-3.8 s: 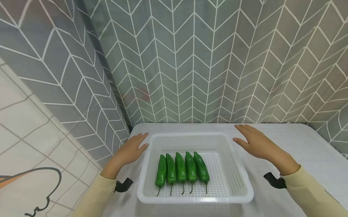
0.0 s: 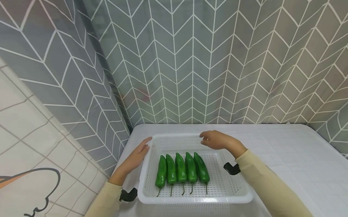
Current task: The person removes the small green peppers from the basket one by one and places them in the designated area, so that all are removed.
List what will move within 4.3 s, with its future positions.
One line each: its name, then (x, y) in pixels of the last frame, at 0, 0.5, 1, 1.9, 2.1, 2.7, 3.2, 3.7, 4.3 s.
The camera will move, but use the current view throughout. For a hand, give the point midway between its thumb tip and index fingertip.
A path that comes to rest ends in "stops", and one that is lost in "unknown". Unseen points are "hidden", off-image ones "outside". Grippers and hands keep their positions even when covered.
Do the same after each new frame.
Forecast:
right hand: (200, 142) (198, 145) (198, 150) (199, 158) (198, 160) (197, 162) (197, 161) (197, 158) (196, 154)

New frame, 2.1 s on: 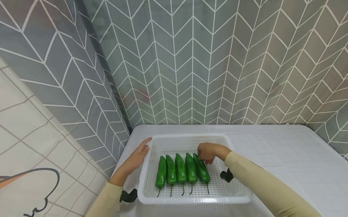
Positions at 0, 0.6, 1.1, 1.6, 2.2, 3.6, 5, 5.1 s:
green pepper: (202, 169) (202, 169) (202, 168) (202, 166) (201, 162) (206, 158) (213, 151) (214, 151)
right hand: (198, 160) (197, 163) (196, 162) (197, 159) (196, 155) (201, 149) (210, 141) (211, 141)

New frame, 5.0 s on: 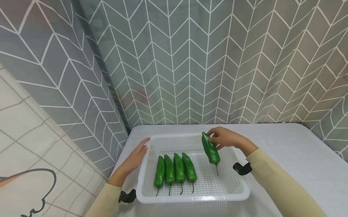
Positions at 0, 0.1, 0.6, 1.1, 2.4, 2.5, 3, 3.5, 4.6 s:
green pepper: (210, 149) (211, 149) (216, 147) (220, 145) (234, 145) (236, 146) (241, 148) (244, 152) (245, 163)
right hand: (207, 140) (208, 140) (212, 138) (217, 136) (232, 136) (234, 137) (239, 139) (243, 142) (243, 155)

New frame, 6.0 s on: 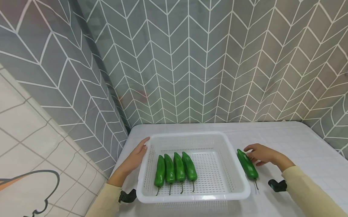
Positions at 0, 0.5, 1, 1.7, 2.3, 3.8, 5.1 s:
right hand: (247, 155) (247, 149) (244, 147) (238, 141) (233, 137) (227, 129) (218, 124)

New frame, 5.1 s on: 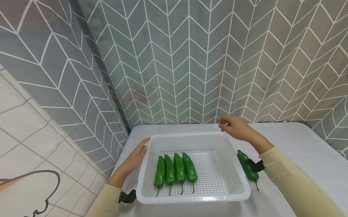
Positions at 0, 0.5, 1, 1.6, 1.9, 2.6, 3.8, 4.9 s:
right hand: (218, 125) (211, 125) (207, 127) (202, 131) (200, 133) (196, 139) (188, 154) (187, 162)

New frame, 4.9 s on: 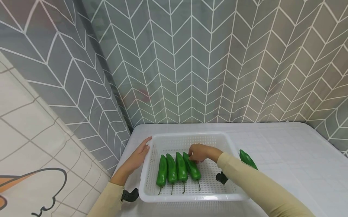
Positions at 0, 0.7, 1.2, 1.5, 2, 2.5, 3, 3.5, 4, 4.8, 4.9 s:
green pepper: (192, 166) (194, 165) (193, 161) (194, 160) (196, 157) (199, 155) (202, 152) (206, 149) (210, 147) (220, 142) (221, 142)
right hand: (189, 161) (189, 159) (190, 154) (190, 152) (193, 150) (195, 147) (199, 145) (203, 141) (207, 140) (217, 133) (218, 133)

